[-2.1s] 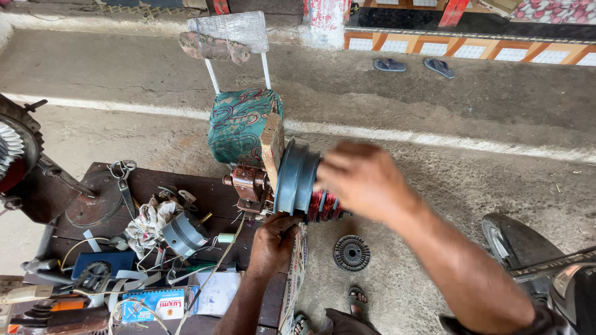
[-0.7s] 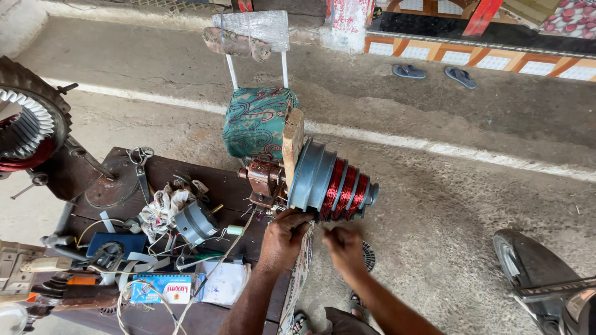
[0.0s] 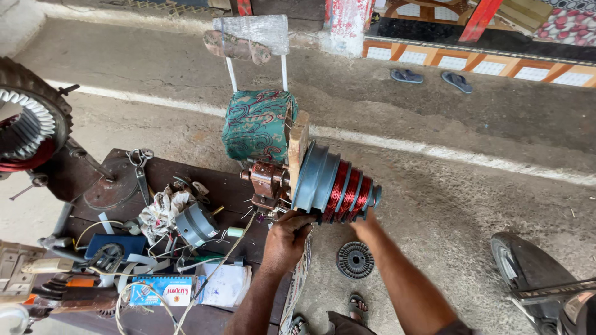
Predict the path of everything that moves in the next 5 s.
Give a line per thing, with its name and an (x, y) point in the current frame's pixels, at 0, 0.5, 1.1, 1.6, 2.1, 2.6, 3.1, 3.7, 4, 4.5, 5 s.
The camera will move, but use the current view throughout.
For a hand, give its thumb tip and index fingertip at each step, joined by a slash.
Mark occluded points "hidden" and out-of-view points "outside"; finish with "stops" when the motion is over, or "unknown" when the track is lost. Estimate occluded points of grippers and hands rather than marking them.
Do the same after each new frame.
red copper wire: (339, 210) (337, 180) (315, 239) (343, 172) (321, 229) (334, 214) (343, 165) (317, 236) (343, 160) (321, 235) (346, 170)
right hand: (335, 199)/(336, 203) (342, 170)/(354, 164) (310, 253)/(316, 263) (350, 162)/(353, 165) (316, 254)/(324, 254) (334, 215)/(332, 210) (345, 158)/(355, 155) (311, 257)/(322, 263) (344, 148)/(356, 148) (315, 247)/(319, 259) (347, 161)/(359, 156)

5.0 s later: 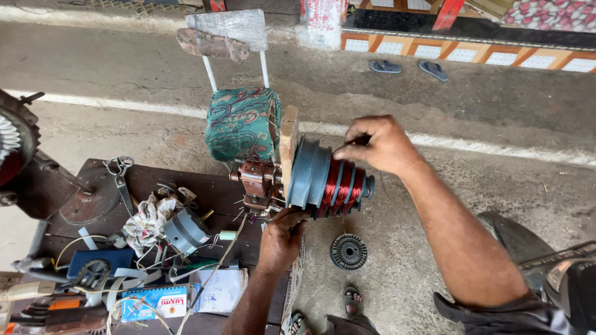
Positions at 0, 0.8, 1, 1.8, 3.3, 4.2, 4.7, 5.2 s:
red copper wire: (335, 164) (320, 152) (317, 148) (315, 134) (315, 224) (341, 153) (307, 234) (339, 133)
blue stepped coil winding form with wooden arm: (323, 180) (308, 176) (305, 175) (309, 174) (323, 180) stops
left hand: (306, 223)/(309, 214) (310, 213)/(301, 204) (309, 211)/(299, 203) (298, 209)/(290, 201) (306, 116)/(309, 104) (310, 116)/(312, 105) stops
right hand: (336, 155)/(347, 149) (327, 144)/(329, 150) (325, 143)/(326, 148) (322, 127)/(326, 125) (311, 233)/(316, 242) (337, 137)/(341, 141) (305, 245)/(311, 254) (329, 139)/(347, 130)

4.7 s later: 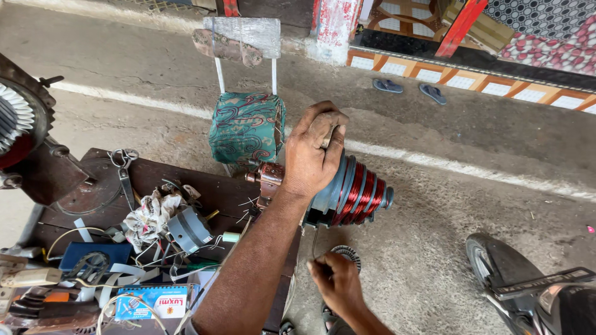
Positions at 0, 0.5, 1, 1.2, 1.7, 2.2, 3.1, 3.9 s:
red copper wire: (314, 244) (359, 146) (378, 194) (381, 195) (356, 144) (329, 220) (366, 220) (378, 163)
left hand: (341, 129)/(344, 120) (340, 129)/(343, 120) (334, 184)/(317, 156) (380, 261)/(364, 232) (431, 237)/(427, 238) (359, 254)/(357, 253) (381, 260)/(379, 256) (408, 261)/(406, 258)
right hand: (312, 255)/(316, 264) (348, 152)/(366, 144) (352, 155)/(371, 153) (350, 157)/(369, 158) (340, 149)/(354, 142) (322, 208)/(320, 216) (341, 158)/(341, 163) (349, 137)/(350, 136)

